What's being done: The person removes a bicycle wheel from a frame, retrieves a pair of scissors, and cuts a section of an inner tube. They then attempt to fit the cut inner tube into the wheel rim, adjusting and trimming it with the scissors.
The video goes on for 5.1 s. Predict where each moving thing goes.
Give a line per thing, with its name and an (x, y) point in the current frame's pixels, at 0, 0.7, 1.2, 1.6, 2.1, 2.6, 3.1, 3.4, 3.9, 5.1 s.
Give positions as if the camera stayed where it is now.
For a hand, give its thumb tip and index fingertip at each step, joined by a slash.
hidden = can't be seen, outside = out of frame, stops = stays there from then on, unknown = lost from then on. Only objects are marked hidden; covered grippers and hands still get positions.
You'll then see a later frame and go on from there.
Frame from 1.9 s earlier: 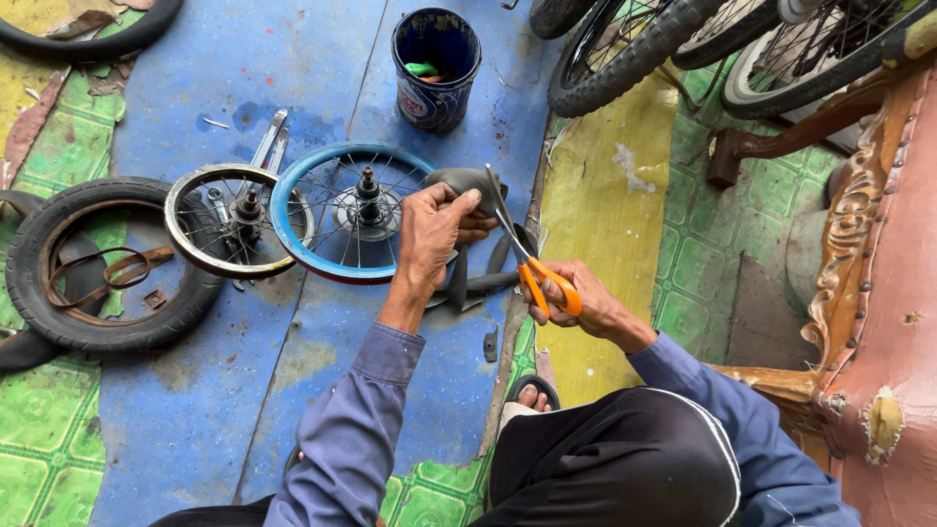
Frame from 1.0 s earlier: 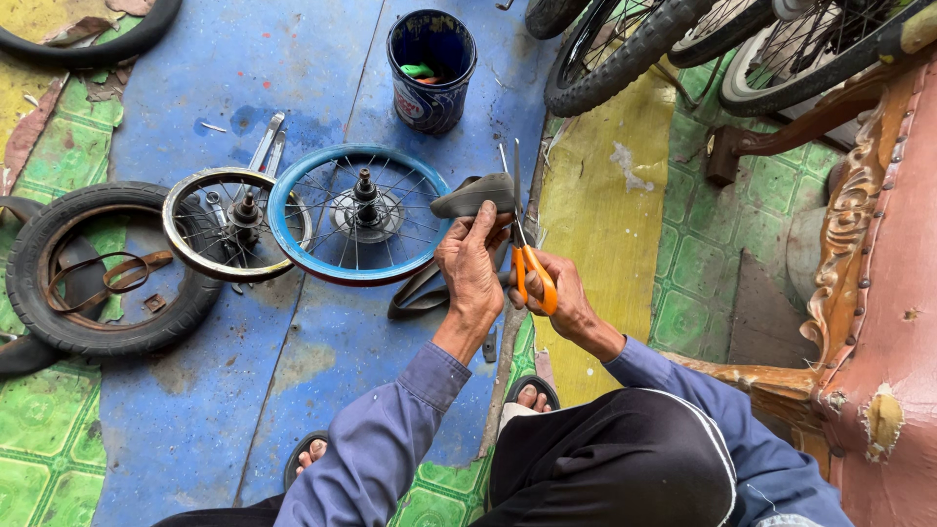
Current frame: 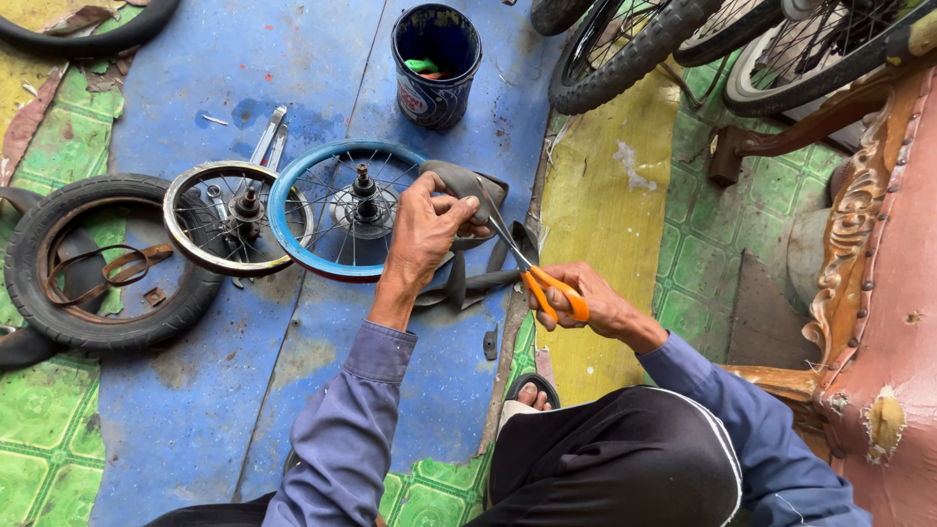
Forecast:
left hand: (473, 201)/(468, 198) (476, 214)/(471, 199) (471, 215)/(468, 196) (469, 208)/(470, 198) (472, 210)/(473, 209) (471, 213)/(467, 215) (471, 212)/(468, 212) (471, 211)/(466, 212) (478, 216)/(470, 219) (477, 212)/(472, 223)
right hand: (552, 293)/(532, 303) (535, 287)/(516, 296) (525, 295)/(519, 302) (519, 305)/(527, 305) (519, 309)/(526, 307) stops

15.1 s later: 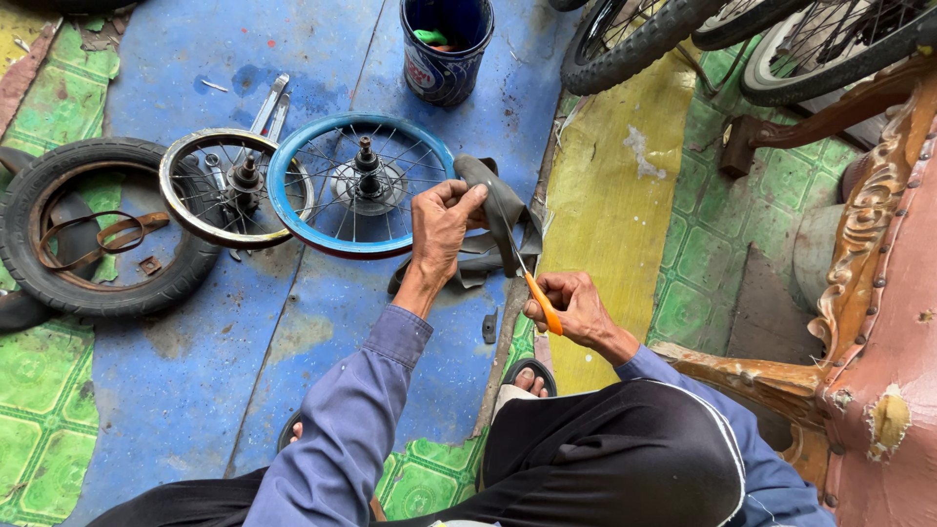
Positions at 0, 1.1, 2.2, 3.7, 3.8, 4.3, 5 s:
left hand: (481, 188)/(484, 193) (499, 202)/(494, 193) stops

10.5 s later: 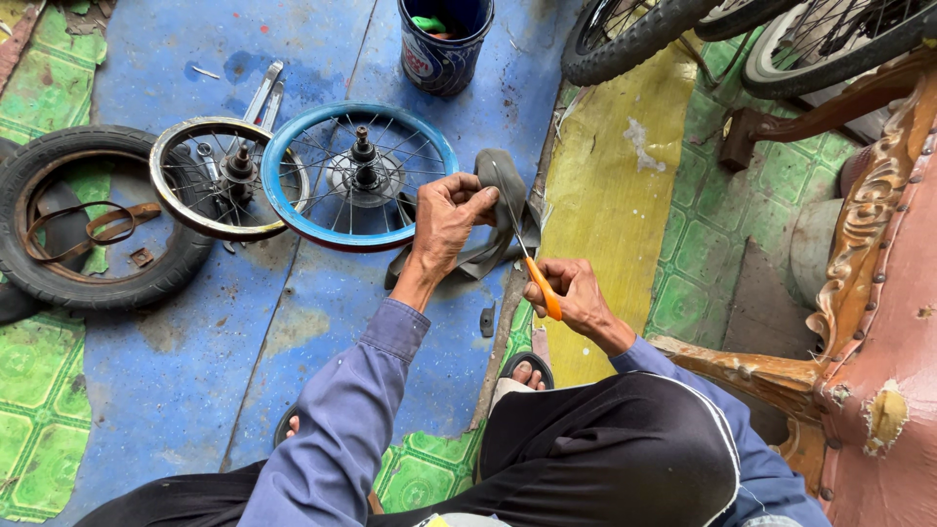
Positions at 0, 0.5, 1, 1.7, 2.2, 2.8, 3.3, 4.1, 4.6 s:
left hand: (492, 191)/(493, 190) (499, 197)/(496, 195) (491, 194)/(490, 190) (491, 190)/(490, 189) (497, 197)/(496, 196) (492, 189)/(489, 189) (496, 194)/(493, 196) (501, 205)/(499, 198) (506, 211)/(500, 201)

